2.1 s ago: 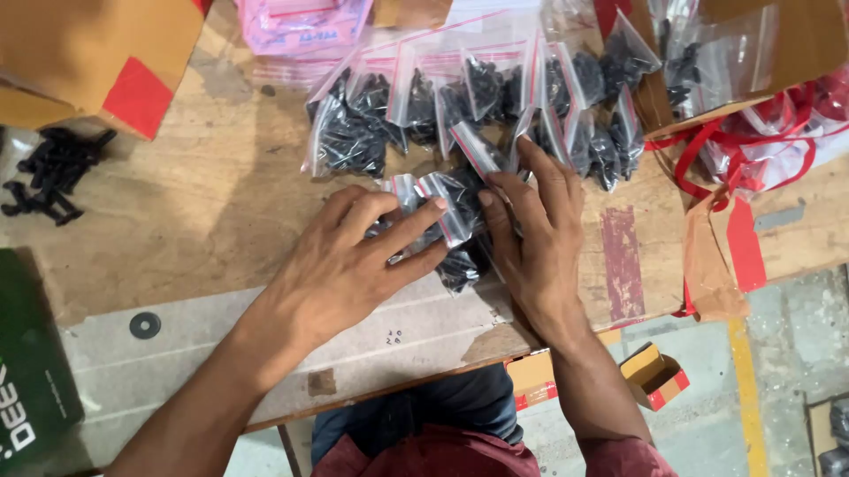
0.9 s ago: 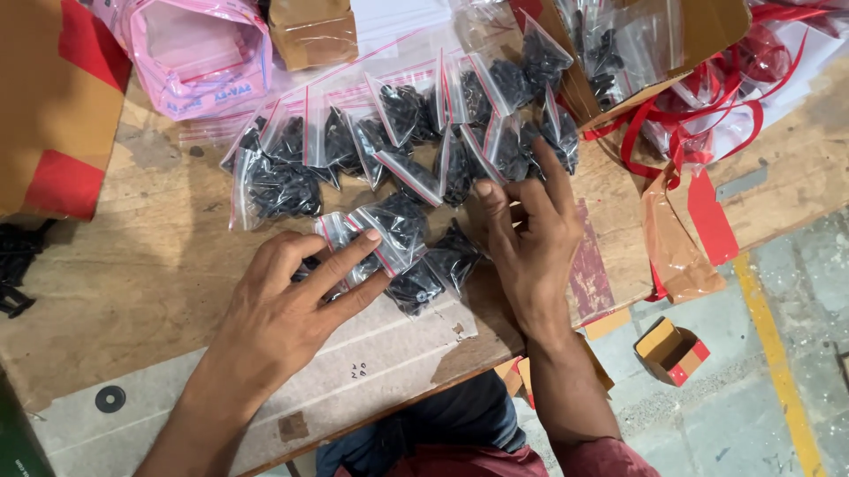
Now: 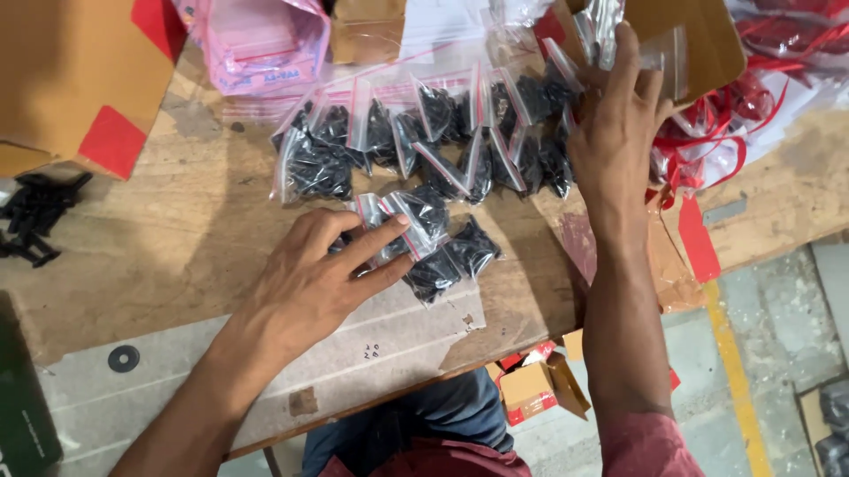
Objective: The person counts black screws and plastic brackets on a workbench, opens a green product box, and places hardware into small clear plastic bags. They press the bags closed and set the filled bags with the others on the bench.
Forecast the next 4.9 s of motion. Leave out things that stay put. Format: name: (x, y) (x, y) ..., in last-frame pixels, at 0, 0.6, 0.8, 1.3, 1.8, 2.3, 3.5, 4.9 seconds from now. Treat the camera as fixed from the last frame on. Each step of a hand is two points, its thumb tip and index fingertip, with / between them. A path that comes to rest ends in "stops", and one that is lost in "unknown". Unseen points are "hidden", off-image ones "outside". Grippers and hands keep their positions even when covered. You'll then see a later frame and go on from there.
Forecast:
left hand: (360, 277)/(412, 260) (369, 279)/(402, 263) (368, 278)/(404, 266) (362, 282)/(401, 263) (360, 280)/(402, 262) (360, 279)/(403, 261) (364, 274)/(396, 267) (375, 280)/(393, 266)
right hand: (595, 109)/(628, 31) (525, 100)/(546, 36) (513, 111)/(538, 38) (543, 88)/(546, 55) (528, 105)/(512, 49) (476, 143)/(493, 64) (462, 146)/(451, 128) (311, 185)/(337, 145)

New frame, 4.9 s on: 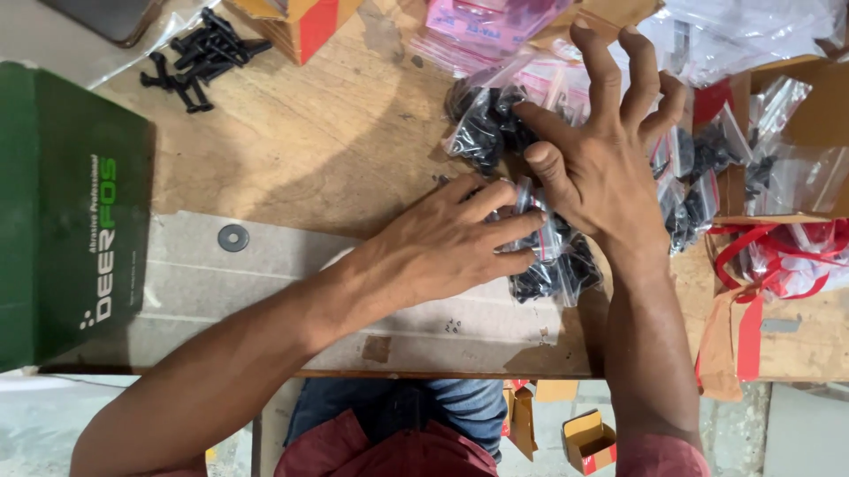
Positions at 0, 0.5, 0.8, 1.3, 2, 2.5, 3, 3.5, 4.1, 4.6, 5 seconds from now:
green Deerfos box: (69, 219) (69, 219) (69, 219) (69, 219) (69, 219) (69, 219) (69, 219) (69, 219) (69, 219) (69, 219) outside
bunch of filled zip bags: (531, 221) (538, 217) (543, 217) (540, 221) (494, 195) (524, 176) (519, 158) stops
zip bag of black hardware: (535, 281) (535, 281) (535, 281) (535, 281) (541, 253) (548, 259) (561, 245) stops
zip bag of black hardware: (580, 268) (580, 268) (580, 268) (580, 268) (585, 263) (588, 260) hidden hidden hidden hidden (605, 242)
left hand: (500, 260)/(520, 254) (504, 260)/(520, 255) (507, 257)/(520, 253) (504, 234)/(548, 250) (509, 273)/(557, 211) (518, 270)/(570, 190) (436, 354)/(429, 315) (383, 380)/(388, 365) (439, 344)/(452, 326) (331, 471)/(348, 441) outside
right hand: (520, 148)/(522, 119) (524, 114)/(503, 76) (523, 139)/(496, 121) (650, 255)/(596, 163) (518, 289)/(536, 241) (533, 299)/(566, 239) (518, 313)/(525, 297) (135, 125)/(96, 38) (238, 135)/(202, 71) (181, 133)/(153, 64) (119, 97)/(72, 15)

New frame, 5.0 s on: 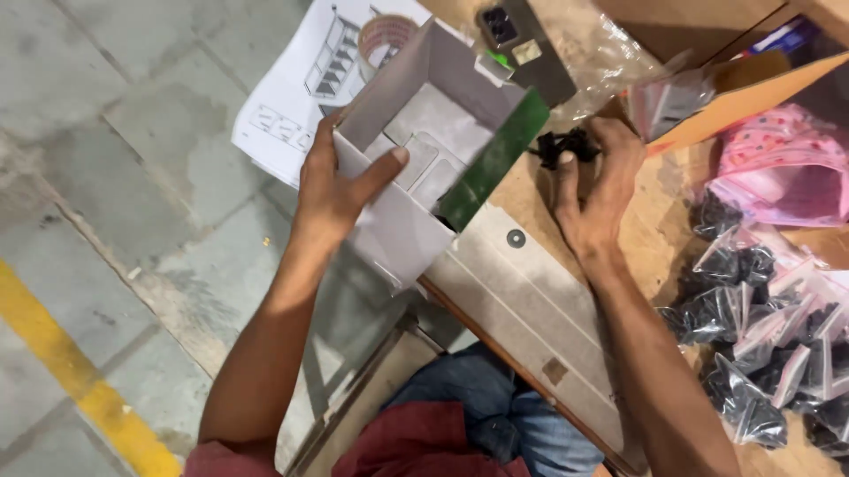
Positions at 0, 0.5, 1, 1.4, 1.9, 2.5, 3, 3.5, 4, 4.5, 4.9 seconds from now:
green Deerfos box: (431, 146) (511, 172) (535, 177) (566, 122) (626, 150) (645, 194) (603, 183) (477, 137) (405, 135) (370, 135) (376, 148)
handful of black screws: (462, 204) (493, 225) hidden hidden hidden hidden hidden (573, 180) (629, 176) (587, 152) (592, 154)
black washer: hidden hidden hidden hidden hidden hidden hidden (564, 205) (625, 194) (616, 194) (609, 194)
left hand: (401, 154)/(361, 110) (465, 207)/(448, 138) (502, 240)/(484, 153) (521, 180)/(511, 94) (583, 249)/(610, 192) (606, 265)/(634, 274) (567, 257)/(572, 258) (508, 232)/(456, 226) (454, 242)/(366, 224) (433, 248)/(340, 233) (437, 257)/(341, 238)
right hand: (569, 157)/(594, 126) (585, 276)/(568, 241) (582, 246)/(563, 216) (627, 191)/(639, 170) (616, 195)/(579, 150) (617, 165)/(599, 133) (617, 177)/(600, 154) (602, 174)/(591, 147) (654, 151)/(640, 144) (600, 138)/(609, 127) (601, 139)/(597, 131)

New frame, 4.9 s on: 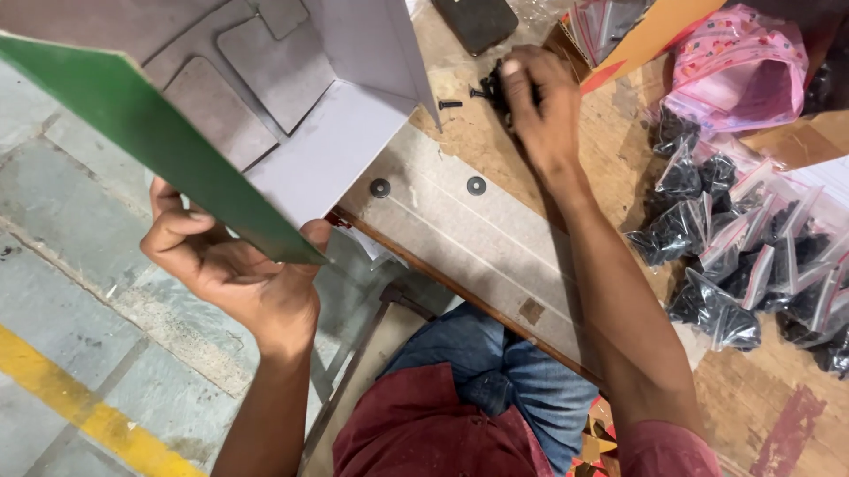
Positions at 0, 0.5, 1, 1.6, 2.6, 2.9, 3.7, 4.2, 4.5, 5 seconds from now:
green Deerfos box: (232, 113) (255, 121) (209, 160) (196, 183) (249, 181) (288, 177) (227, 182) (273, 177) (294, 182) (319, 178)
handful of black screws: (504, 87) (520, 79) stops
black washer: (476, 186) (476, 186) (484, 182) hidden hidden hidden hidden hidden hidden (305, 247)
black washer: (530, 130) (520, 131) (494, 183) hidden hidden hidden hidden hidden hidden hidden
left hand: (336, 231)/(212, 230) (341, 241)/(220, 243) (304, 273)/(186, 276) (305, 302)/(168, 347) (286, 328)/(189, 305) (308, 308)/(218, 277) (255, 305)/(173, 276) (271, 298)/(216, 263) (289, 303)/(230, 264) (307, 282)/(256, 249)
right hand: (512, 70)/(507, 63) (521, 141)/(526, 126) (505, 183)/(498, 174) (470, 207)/(476, 190) (423, 201)/(416, 158) (491, 180)/(471, 166) (431, 223)/(433, 209) (503, 180)/(499, 176) (344, 187)/(367, 168) (329, 170)/(321, 122)

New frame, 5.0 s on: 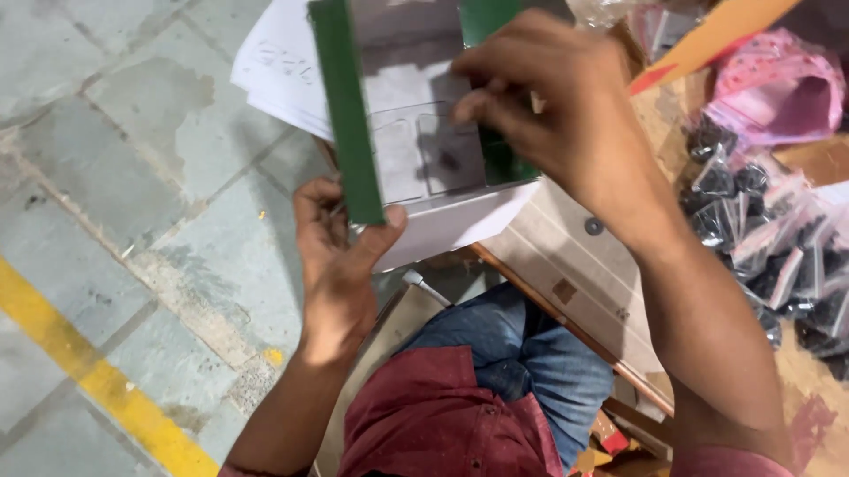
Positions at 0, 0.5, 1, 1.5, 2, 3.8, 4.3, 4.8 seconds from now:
green Deerfos box: (424, 126) (427, 122) (454, 108) (531, 149) (599, 262) outside hidden hidden
black washer: (448, 162) (469, 171) (469, 171) (564, 208) (599, 298) hidden hidden hidden
black washer: (593, 227) (600, 226) (562, 218) (499, 205) (538, 273) hidden hidden hidden
left hand: (399, 218)/(353, 185) (396, 214)/(357, 184) (425, 225)/(363, 179) (472, 214)/(418, 139) (542, 266)/(514, 222) (616, 252)/(600, 209) (591, 257)/(589, 225) (577, 228)/(587, 220)
right hand: (457, 109)/(462, 65) (597, 235)/(605, 219) (601, 131)/(613, 116) (619, 272)/(673, 171) (619, 344)/(646, 287) outside unknown

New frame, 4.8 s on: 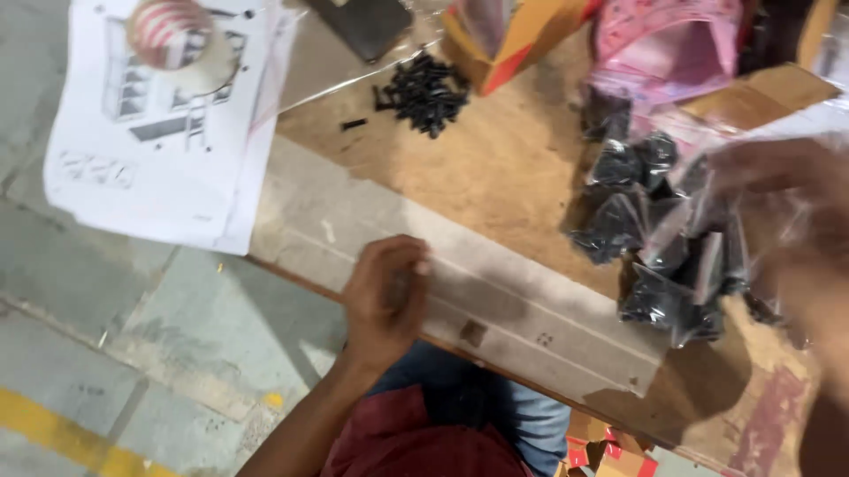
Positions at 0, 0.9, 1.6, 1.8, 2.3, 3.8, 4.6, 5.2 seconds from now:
handful of black screws: (424, 93) (405, 79) (408, 97) stops
zip bag of black screws: (606, 114) (606, 114) (606, 114) (606, 114) (606, 114) (616, 138) (607, 138) (607, 138)
left hand: (419, 265)/(423, 255) (432, 280)/(445, 263) (447, 284)/(457, 275) (447, 284)/(457, 275) (436, 270)/(428, 242) (439, 277)/(438, 251) stops
right hand: (721, 265)/(699, 212) (406, 148)/(425, 90) (488, 165)/(476, 122) (659, 108)/(638, 86) (632, 85)/(630, 75) (682, 151)/(642, 142) (644, 60)/(636, 60) (715, 50)/(694, 59)

